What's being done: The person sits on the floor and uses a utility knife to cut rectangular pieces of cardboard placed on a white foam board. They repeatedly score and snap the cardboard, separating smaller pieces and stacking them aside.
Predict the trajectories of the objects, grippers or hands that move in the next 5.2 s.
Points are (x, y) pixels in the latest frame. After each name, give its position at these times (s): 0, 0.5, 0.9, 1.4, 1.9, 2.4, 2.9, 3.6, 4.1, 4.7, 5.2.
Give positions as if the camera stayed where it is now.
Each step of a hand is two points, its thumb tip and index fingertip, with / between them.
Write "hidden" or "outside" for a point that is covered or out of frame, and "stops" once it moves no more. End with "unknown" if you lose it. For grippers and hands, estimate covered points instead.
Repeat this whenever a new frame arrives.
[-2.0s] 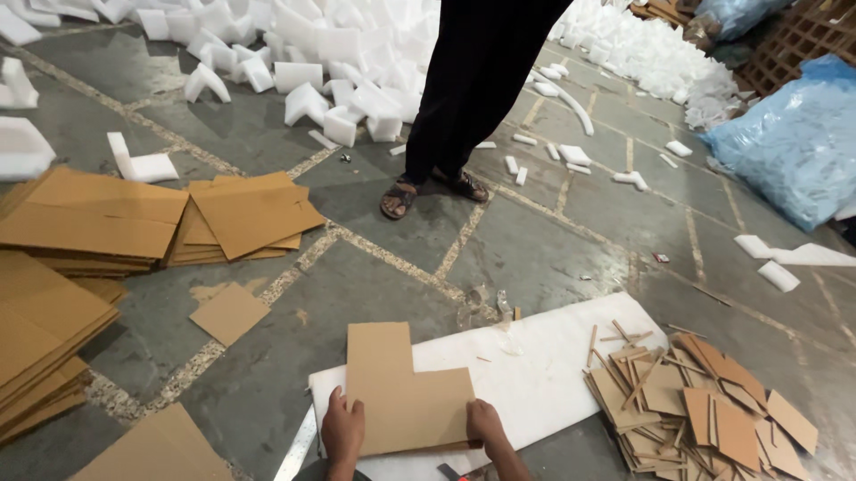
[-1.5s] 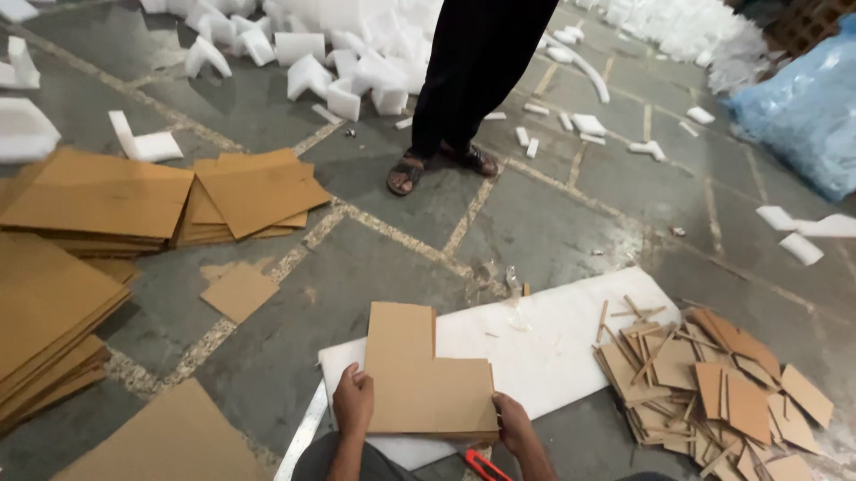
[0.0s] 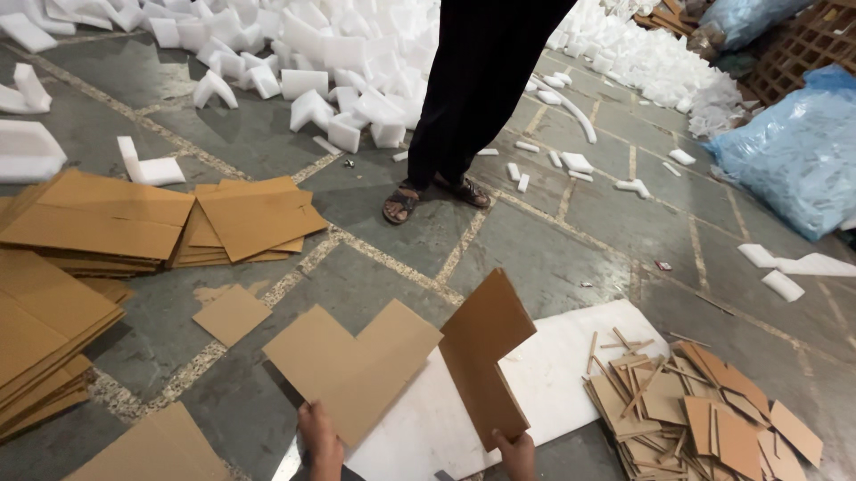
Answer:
tan L-shaped cardboard template: (350, 374) (365, 382) (368, 389) (385, 391) (391, 397) (397, 410) (381, 400) (384, 397) (380, 396) (373, 393) (365, 391)
orange-brown L-shaped cardboard pieces: (481, 354) (487, 356) (486, 332) (463, 264) (384, 245) (406, 254) (653, 392) outside outside outside outside
left hand: (315, 393)/(321, 387) (324, 400)/(329, 398) (330, 399)/(331, 398) (340, 394)/(342, 389) (354, 401)/(349, 401) (351, 407)/(346, 404) (335, 419)/(320, 408) (326, 420)/(314, 407) (323, 418)/(309, 408) (316, 410)/(303, 401) (313, 404)/(299, 391)
right hand: (493, 422)/(497, 420) (488, 425)/(497, 416) (490, 406)/(497, 405) (466, 341)/(471, 332) (398, 304)/(403, 302) (433, 317)/(431, 317) outside outside outside outside outside

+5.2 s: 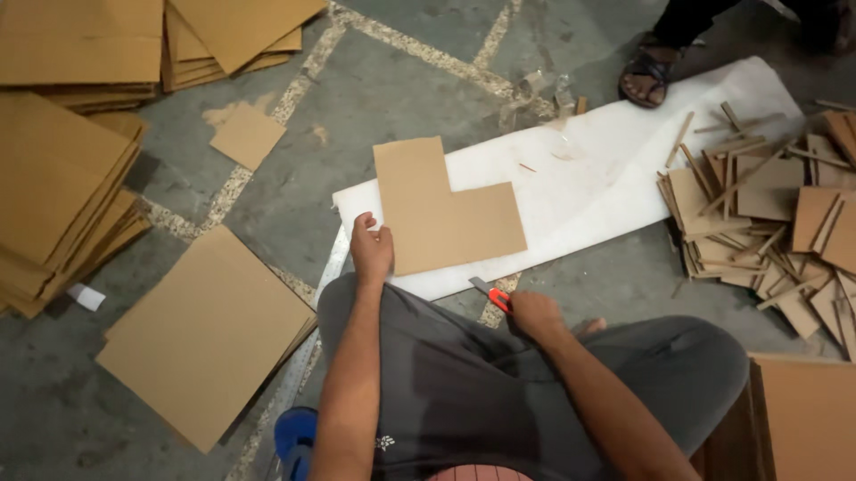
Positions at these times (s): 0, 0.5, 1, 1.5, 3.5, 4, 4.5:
tan L-shaped cardboard template: (435, 218) (437, 216) (443, 221) (438, 221) (454, 217) stops
red utility knife: (499, 298) (528, 322) stops
left hand: (384, 228)/(370, 216) (392, 222)/(381, 207) (397, 218)/(384, 206) (386, 225)/(372, 212) unknown
right hand: (512, 313)/(515, 310) (527, 213)/(530, 211) (535, 170)/(535, 170) (690, 213)/(680, 211) (569, 262)/(585, 248) (581, 270)/(594, 254) (554, 266)/(571, 250)

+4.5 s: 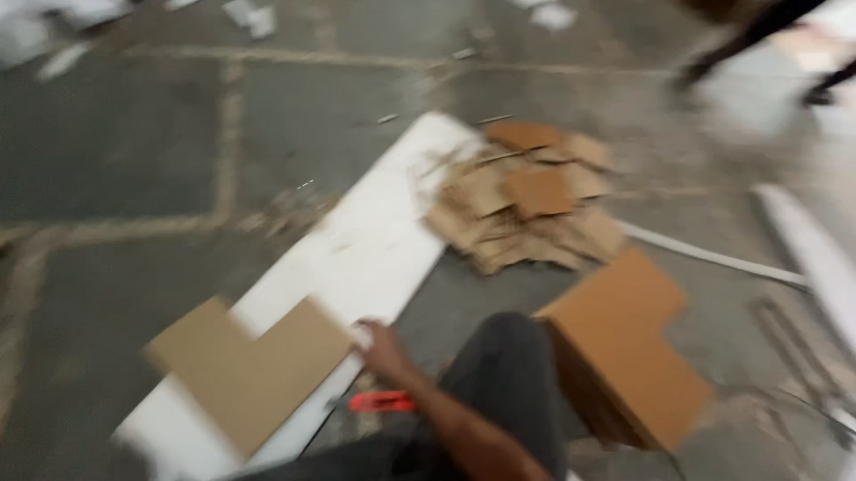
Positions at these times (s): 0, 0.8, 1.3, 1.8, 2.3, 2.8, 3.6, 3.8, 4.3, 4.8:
tan L-shaped cardboard template: (251, 371) (251, 371) (251, 371) (251, 371) (251, 371) (251, 371) (251, 371) (251, 371) (251, 371) (283, 362)
bunch of square cardboard sheets: hidden outside outside (286, 378) (291, 350) (298, 359) (310, 343) (313, 340) (287, 343) (105, 376)
left hand: (160, 445)/(106, 479) outside outside (203, 477)/(197, 454) (215, 444)/(214, 427) (222, 446)/(197, 432) (214, 423)/(202, 414) (210, 423)/(201, 414) (183, 438)/(178, 429) outside
right hand: (354, 345)/(361, 322) (312, 338)/(320, 318) (300, 354)/(299, 338) (362, 357)/(345, 354) (392, 333)/(379, 327) (370, 332)/(368, 319) (350, 331)/(349, 310) (353, 332)/(350, 311) (350, 333)/(352, 308) (310, 372)/(324, 315)

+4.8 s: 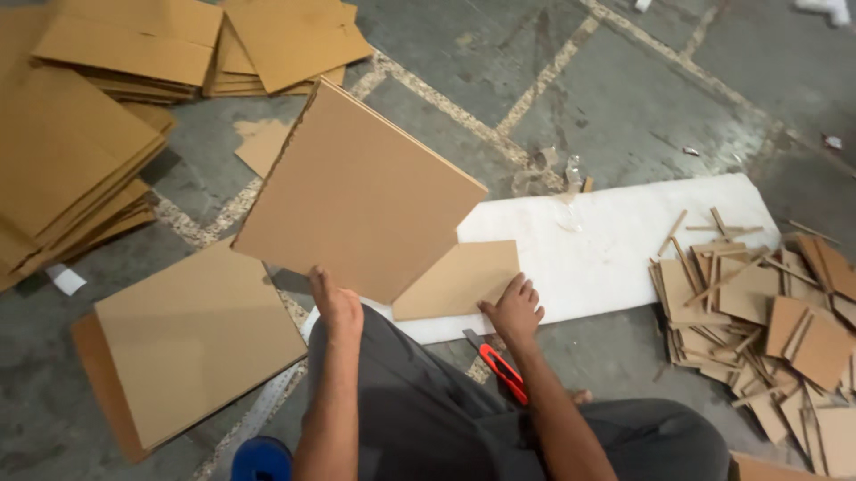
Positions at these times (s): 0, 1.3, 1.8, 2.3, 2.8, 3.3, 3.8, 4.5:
tan L-shaped cardboard template: (461, 278) (490, 280) (506, 286) (542, 281) (584, 275) (617, 275) (543, 240) (491, 187)
bunch of square cardboard sheets: (358, 194) (477, 249) (510, 269) (454, 230) (557, 230) (587, 239) (514, 213) (472, 191)
left hand: (321, 268)/(323, 255) (404, 267)/(413, 257) (436, 278)/(432, 267) (408, 290)/(408, 276) (482, 284)/(468, 258) (498, 291)/(494, 264) (427, 222)/(416, 189) (418, 214)/(400, 201)
right hand: (483, 304)/(526, 272) (550, 290)/(565, 274) (543, 296)/(556, 279) (524, 305)/(532, 299) (596, 344)/(595, 332) (599, 340)/(601, 331) (565, 286)/(565, 280) (526, 215)/(527, 206)

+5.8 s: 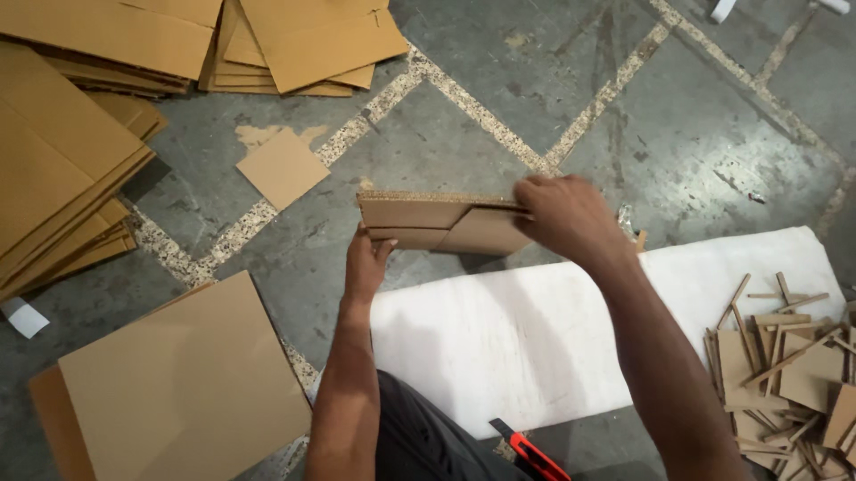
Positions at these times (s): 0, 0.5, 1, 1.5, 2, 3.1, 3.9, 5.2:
tan L-shaped cardboard template: (461, 234) (439, 214) (463, 226) (459, 224) (509, 202) (467, 217) (466, 219) (474, 314)
bunch of square cardboard sheets: (448, 218) (445, 184) (476, 214) (476, 213) (520, 188) (484, 201) (484, 204) (482, 293)
left hand: (394, 237)/(379, 217) (375, 215)/(320, 195) (393, 224)/(389, 211) (395, 222)/(390, 212) (439, 234)/(428, 222) (397, 228)/(389, 221) (396, 226)/(389, 219) (413, 314)/(396, 301)
right hand: (515, 218)/(519, 205) (533, 214)/(536, 191) (520, 238)/(519, 228) (520, 240)/(518, 231) (532, 226)/(530, 212) (523, 225)/(530, 218) (522, 225)/(525, 221) (529, 339)/(551, 327)

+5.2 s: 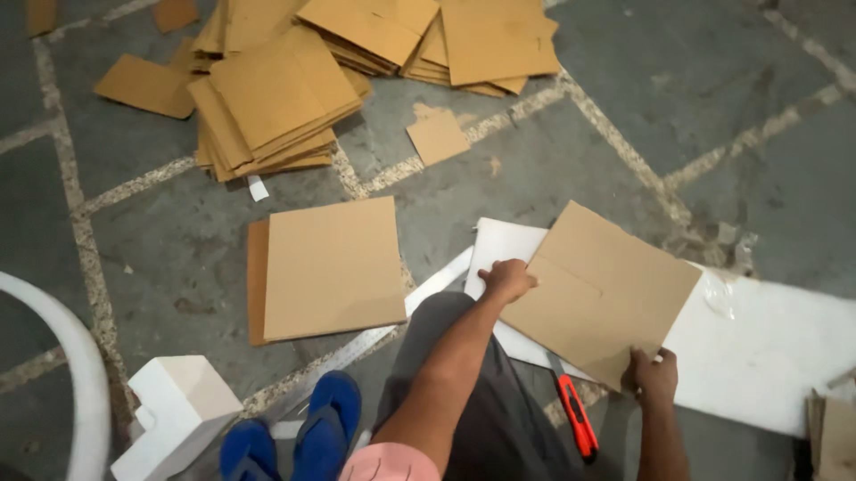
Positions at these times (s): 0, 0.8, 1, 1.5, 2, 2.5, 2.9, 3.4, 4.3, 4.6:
tan L-shaped cardboard template: (588, 307) (584, 307) (577, 307) (573, 304) (570, 320) (567, 321) (570, 320) (573, 317) (581, 321) (582, 324)
bunch of square cardboard sheets: (602, 291) (595, 294) (587, 293) (580, 289) (582, 308) (579, 308) (582, 305) (583, 302) (590, 307) (591, 312)
red utility knife: (575, 412) (575, 412) (575, 412) (575, 412) (575, 412) (575, 412) (575, 412) (583, 420) (623, 331) (623, 337)
left hand: (538, 284)/(526, 274) (530, 299)/(514, 294) (523, 291)/(505, 277) (509, 281)/(509, 281) (524, 284)/(526, 273) (535, 337)/(570, 287) (537, 341)/(578, 287) (538, 338)/(574, 283) (550, 342)/(580, 289) (560, 308)/(589, 277)
right hand: (635, 349)/(661, 352) (638, 338)/(662, 339) (629, 330)/(646, 337) (623, 329)/(639, 335) (635, 360)/(648, 367) (628, 350)/(647, 353) (632, 355)/(657, 351) (579, 443)/(583, 435) (600, 351)/(600, 344) (603, 358)/(606, 351)

